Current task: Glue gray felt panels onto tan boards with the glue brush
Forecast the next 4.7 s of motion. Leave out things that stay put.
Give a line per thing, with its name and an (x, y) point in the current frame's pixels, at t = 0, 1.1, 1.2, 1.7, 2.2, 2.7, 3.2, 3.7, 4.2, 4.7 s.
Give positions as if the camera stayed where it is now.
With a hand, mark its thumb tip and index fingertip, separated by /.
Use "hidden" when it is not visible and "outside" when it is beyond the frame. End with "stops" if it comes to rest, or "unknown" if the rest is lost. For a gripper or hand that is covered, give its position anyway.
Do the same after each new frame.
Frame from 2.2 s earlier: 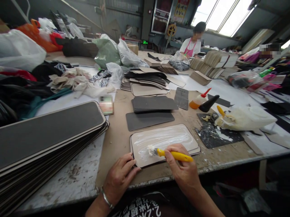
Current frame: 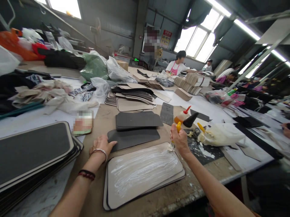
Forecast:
yellow-handled glue brush: hidden (189, 128) (192, 141) (182, 159) (182, 159) (181, 157) (181, 158) (180, 158) (187, 158) (172, 155)
gray felt panel: (134, 138) (142, 131) (144, 151) (143, 171) (143, 171) (147, 168) (146, 170) (142, 172) (142, 171) (138, 173)

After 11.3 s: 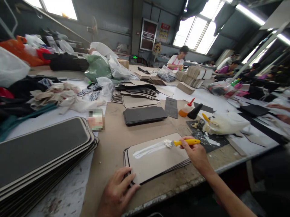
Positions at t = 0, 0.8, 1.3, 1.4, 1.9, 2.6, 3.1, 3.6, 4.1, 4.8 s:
yellow-handled glue brush: (181, 143) (188, 161) (164, 174) (155, 174) (202, 156) (148, 154) (193, 152) (184, 165) (203, 133) (167, 112)
left hand: (136, 184)/(135, 176) (136, 185)/(134, 178) (135, 185)/(134, 178) (135, 185)/(135, 179) (136, 186)/(135, 179) (133, 185)/(135, 179) (134, 186)/(135, 178) (133, 188)/(134, 179) (132, 166)/(132, 160) (133, 123)/(130, 118)
right hand: (181, 140)/(182, 141) (187, 160)/(186, 160) (164, 173)/(162, 173) (157, 172)/(155, 172) (200, 156)/(198, 155) (151, 152)/(150, 153) (191, 150)/(189, 150) (186, 165)/(183, 164) (200, 129)/(198, 132) (167, 113)/(167, 114)

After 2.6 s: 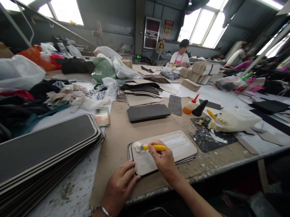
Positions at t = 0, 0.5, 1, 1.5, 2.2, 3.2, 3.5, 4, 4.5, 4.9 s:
yellow-handled glue brush: (150, 147) (195, 146) (185, 159) (206, 128) (170, 109) (212, 111) (205, 142) (197, 146) (196, 144) (195, 143)
gray felt panel: (148, 112) (148, 112) (148, 112) (148, 112) (149, 111) (157, 113) (162, 150) (164, 152) (165, 150) (163, 152)
left hand: (136, 175)/(137, 170) (137, 176)/(137, 169) (136, 178)/(137, 171) (134, 158)/(135, 153) (136, 120)/(134, 115) unknown
right hand: (153, 146)/(151, 146) (192, 145)/(191, 145) (187, 158)/(185, 158) (202, 124)/(201, 127) (170, 110)/(171, 111) (199, 108)/(198, 113) (198, 140)/(197, 143) (192, 146)/(193, 148) (191, 145)/(192, 147) (191, 144)/(191, 147)

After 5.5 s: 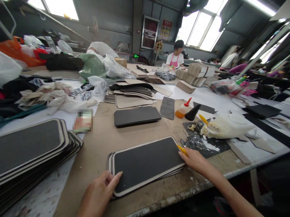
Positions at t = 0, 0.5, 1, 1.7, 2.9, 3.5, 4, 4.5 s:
yellow-handled glue brush: (184, 151) (189, 154) (185, 158) (183, 159) (174, 156) (175, 155) (162, 155) (156, 161)
gray felt panel: (147, 163) (149, 162) (140, 164) (143, 161) (134, 178) (132, 180) (131, 177) (127, 178)
tan board: (147, 165) (148, 164) (139, 166) (142, 162) (134, 180) (132, 181) (130, 178) (127, 180)
left hand: (120, 173)/(111, 188) (110, 179)/(112, 183) (105, 176)/(106, 177) (108, 167)/(110, 171) (100, 188)/(102, 192) (101, 189)/(102, 191) (99, 185)/(101, 186) (98, 186)/(99, 184)
right hand: (181, 153)/(182, 156) (183, 153)/(185, 158) (180, 158)/(183, 165) (180, 159)/(181, 164) (169, 157)/(172, 159) (169, 157)/(170, 157) (157, 155)/(153, 153) (150, 159)/(143, 152)

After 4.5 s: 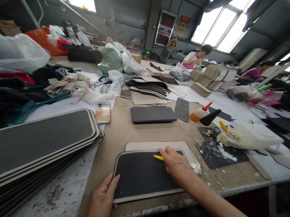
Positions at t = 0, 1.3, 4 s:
yellow-handled glue brush: (174, 162) (210, 197) (153, 132)
gray felt panel: (147, 175) (156, 171) outside
tan board: (147, 176) (156, 173) outside
left hand: (122, 178)/(119, 175) (125, 176)/(122, 179) (105, 204)/(105, 182)
right hand: (168, 159)/(160, 151) (188, 179)/(196, 195) (147, 120)/(147, 129)

